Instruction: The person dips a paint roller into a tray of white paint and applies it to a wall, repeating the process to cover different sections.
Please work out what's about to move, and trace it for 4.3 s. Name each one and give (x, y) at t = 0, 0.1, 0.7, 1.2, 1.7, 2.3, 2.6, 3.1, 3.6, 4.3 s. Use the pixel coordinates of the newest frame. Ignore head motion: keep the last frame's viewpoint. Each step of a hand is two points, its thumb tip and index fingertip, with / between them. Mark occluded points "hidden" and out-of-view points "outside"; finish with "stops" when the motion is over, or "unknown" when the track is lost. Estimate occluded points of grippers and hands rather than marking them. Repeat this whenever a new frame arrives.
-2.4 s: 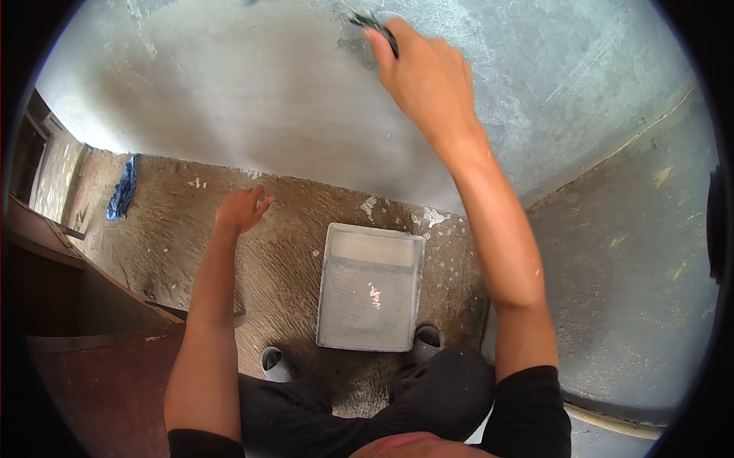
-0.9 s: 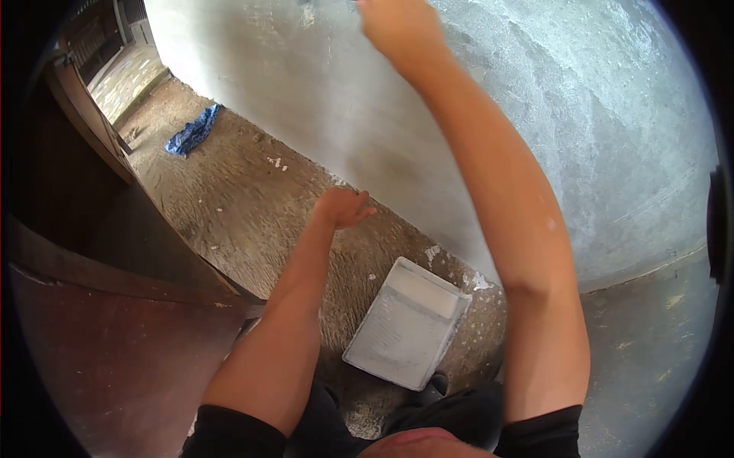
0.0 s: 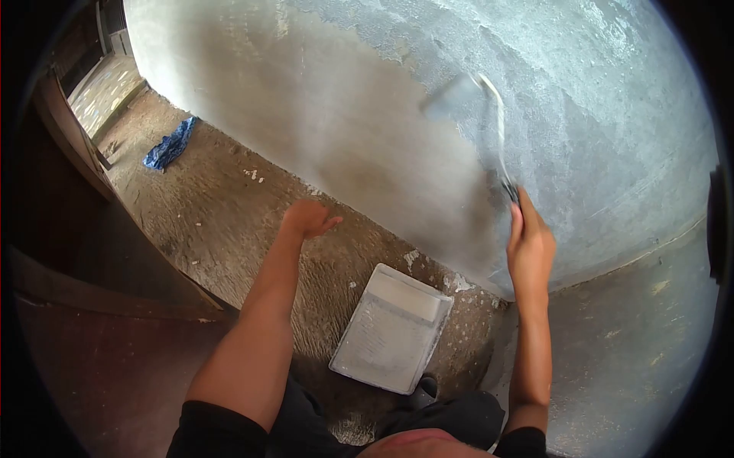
small paint roller with black handle: (501, 135) (419, 50) (496, 132) (503, 140) (470, 113) (503, 223) (494, 227) (498, 292) (496, 298) (473, 246)
right hand: (516, 207)/(520, 189) (450, 108)/(456, 99) (510, 205)/(517, 189) (510, 216)/(515, 198) (490, 183)/(498, 166) (496, 278)/(505, 265) (486, 279)/(496, 266) (483, 330)/(490, 322) (479, 334)/(488, 326) (470, 294)/(480, 280)

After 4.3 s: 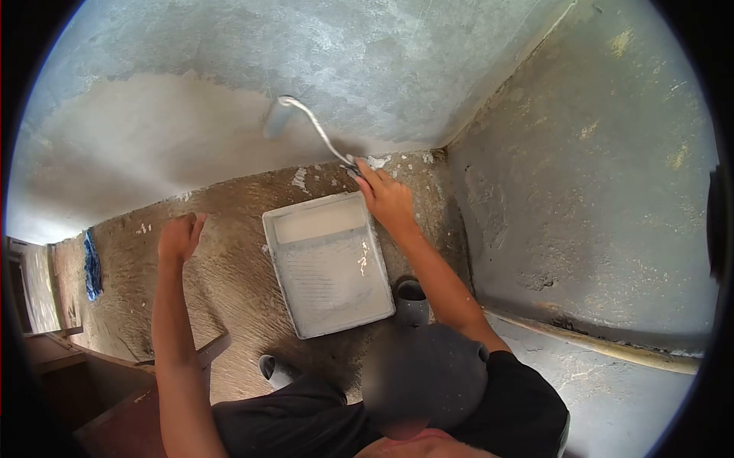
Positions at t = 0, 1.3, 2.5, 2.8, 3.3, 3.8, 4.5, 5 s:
small paint roller with black handle: (321, 131) (403, 161) (321, 167) (337, 206) (354, 249) (352, 244) (347, 257) (358, 245)
right hand: (360, 180)/(359, 159) (430, 207)/(436, 200) (356, 199)/(362, 190) (374, 252)/(376, 246) (362, 284)/(358, 287) (370, 296)/(370, 288) (380, 295)/(380, 281) (384, 289)/(387, 275)

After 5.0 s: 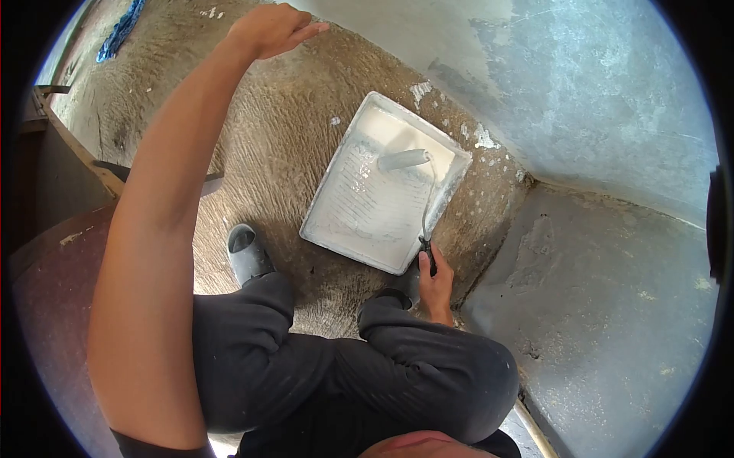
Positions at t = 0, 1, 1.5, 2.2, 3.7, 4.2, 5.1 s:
small paint roller with black handle: (430, 197) (426, 195) (476, 186) (462, 79) (337, 16) (486, 103) (503, 155)
left hand: (323, 27)/(289, 32) (325, 28)/(290, 31) (324, 28)/(292, 32) (321, 32)/(289, 37) (293, 30)/(269, 42) (341, 36)/(317, 40) (351, 43)/(325, 46)
right hand: (422, 254)/(430, 242) (422, 251)/(431, 238) (452, 242)/(463, 235) (470, 139)/(478, 129) (366, 46)/(383, 49) (500, 161)/(508, 162) (502, 199)/(508, 200)

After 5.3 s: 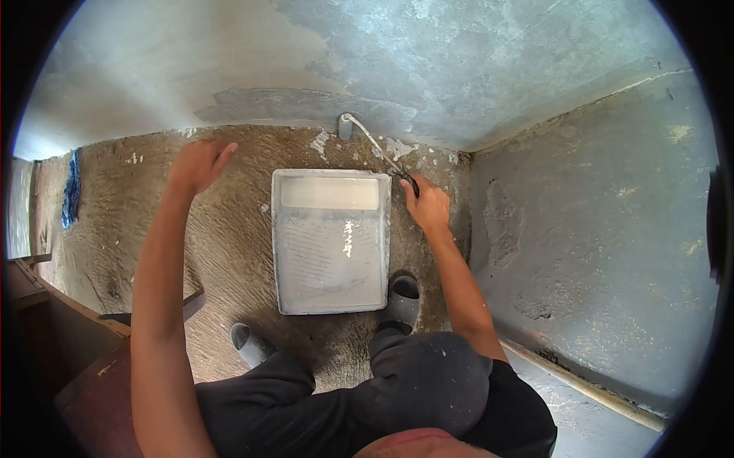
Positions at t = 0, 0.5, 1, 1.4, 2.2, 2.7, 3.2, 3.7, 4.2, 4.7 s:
small paint roller with black handle: (374, 142) (453, 168) (321, 114) (155, 126) (231, 113) (129, 131) (262, 111) (135, 131) (297, 109) (469, 136)
left hand: (233, 146)/(219, 155) (230, 147)/(216, 159) (204, 155)/(198, 166) (178, 184)/(174, 201) (203, 170)/(194, 182) (178, 188)/(173, 207) (200, 164)/(192, 177) (178, 181)/(173, 200) (205, 159)/(193, 172) (212, 152)/(200, 164)
right hand: (406, 183)/(414, 178) (461, 211)/(467, 210) (368, 169)/(368, 148) (191, 148)/(191, 133) (277, 151)/(278, 133) (155, 149)/(159, 133) (307, 146)/(310, 130) (167, 149)/(171, 136) (345, 146)/(350, 133) (480, 200)/(488, 198)

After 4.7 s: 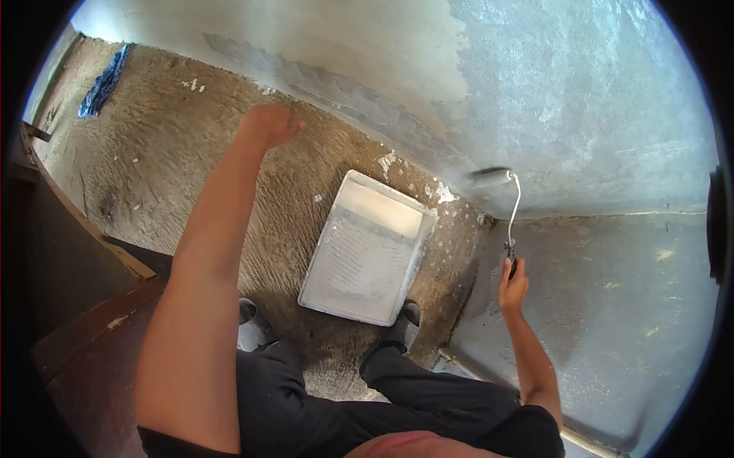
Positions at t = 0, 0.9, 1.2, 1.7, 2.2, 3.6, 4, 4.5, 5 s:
small paint roller with black handle: (514, 210) (327, 58) (455, 145) (228, 35) (329, 67) (469, 179) (397, 111) (483, 189) (423, 54)
left hand: (302, 123)/(278, 128) (287, 133)/(264, 143) (308, 125)/(285, 133) (270, 116)/(251, 133) (284, 111)/(263, 124) (291, 125)/(268, 135) (276, 123)/(255, 132) (274, 125)/(252, 135) (282, 126)/(257, 137)
right hand: (505, 261)/(510, 261) (363, 108)/(375, 104) (468, 198)/(477, 195) (256, 64)/(271, 60) (368, 114)/(386, 111) (467, 232)/(474, 238) (415, 168)/(425, 173) (471, 239)/(473, 241) (443, 123)/(451, 128)

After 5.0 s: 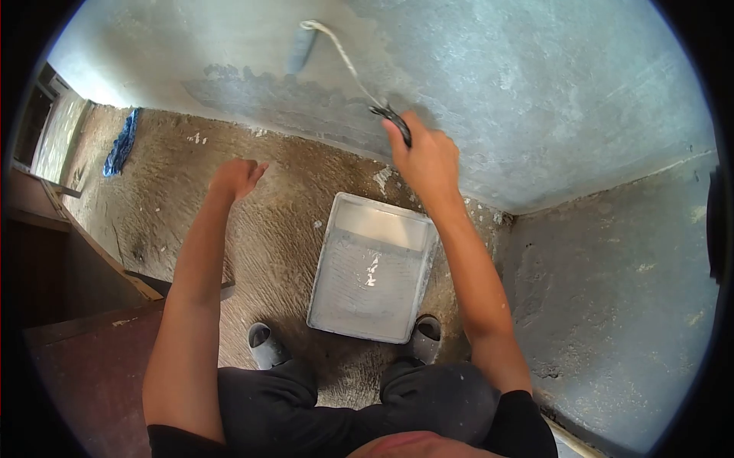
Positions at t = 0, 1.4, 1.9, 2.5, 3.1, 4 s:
small paint roller with black handle: (349, 64) (473, 190) (207, 83) (452, 161) (318, 24) (310, 9)
left hand: (264, 164)/(248, 177) (249, 163)/(241, 178) (243, 165)/(235, 183) (262, 158)/(253, 175) (242, 162)/(233, 178) (256, 160)/(247, 175)
right hand: (390, 125)/(404, 128) (472, 245)/(478, 250) (237, 103)/(251, 98) (456, 230)/(465, 220) (357, 84)/(367, 77) (342, 72)/(362, 73)

